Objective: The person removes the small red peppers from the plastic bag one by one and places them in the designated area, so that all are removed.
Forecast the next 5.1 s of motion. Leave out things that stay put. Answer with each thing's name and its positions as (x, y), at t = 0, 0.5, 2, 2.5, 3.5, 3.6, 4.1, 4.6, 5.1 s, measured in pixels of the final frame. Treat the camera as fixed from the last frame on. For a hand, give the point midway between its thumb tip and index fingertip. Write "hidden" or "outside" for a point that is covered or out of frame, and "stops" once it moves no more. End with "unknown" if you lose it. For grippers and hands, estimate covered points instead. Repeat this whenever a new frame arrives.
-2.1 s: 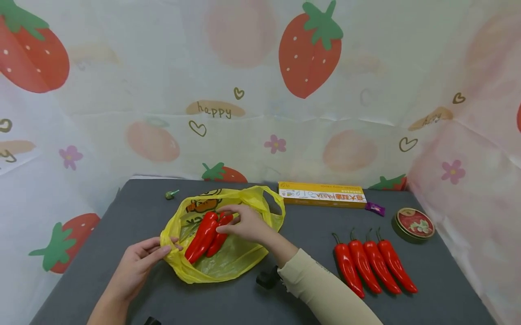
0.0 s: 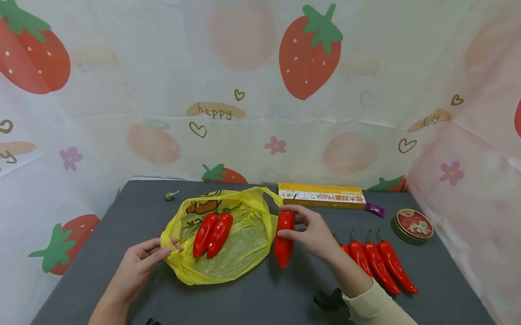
red pepper: (284, 238) (309, 245) (333, 270) (330, 261) stops
red pepper: (219, 235) (219, 235) (219, 235) (219, 235) (219, 235) (219, 235) (220, 234) (220, 239) (233, 232)
right hand: (275, 215) (299, 222) (316, 237) (289, 219) (235, 206) (231, 207) (221, 214) (224, 219) (230, 207)

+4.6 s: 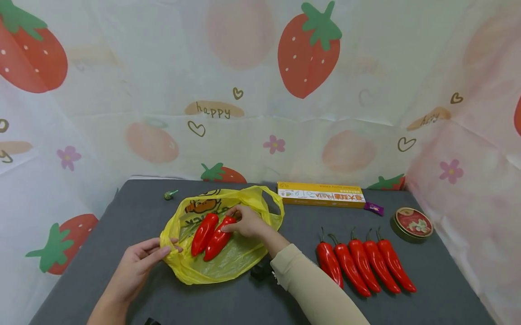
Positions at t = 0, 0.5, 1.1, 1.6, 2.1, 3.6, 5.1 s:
red pepper: (219, 238) (232, 231) (247, 234) (275, 241) (302, 254) (317, 272) (315, 268)
right hand: (223, 218) (229, 207) (241, 211) (259, 215) (284, 223) (299, 247) (249, 205)

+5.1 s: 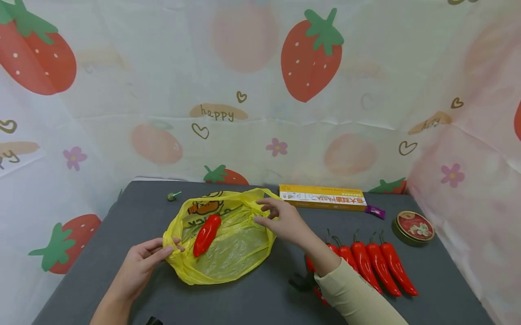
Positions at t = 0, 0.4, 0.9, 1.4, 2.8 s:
red pepper: (207, 235) (207, 235) (206, 234) (206, 236) (291, 250)
right hand: (251, 207) (220, 207) (207, 217) (205, 215) (279, 228)

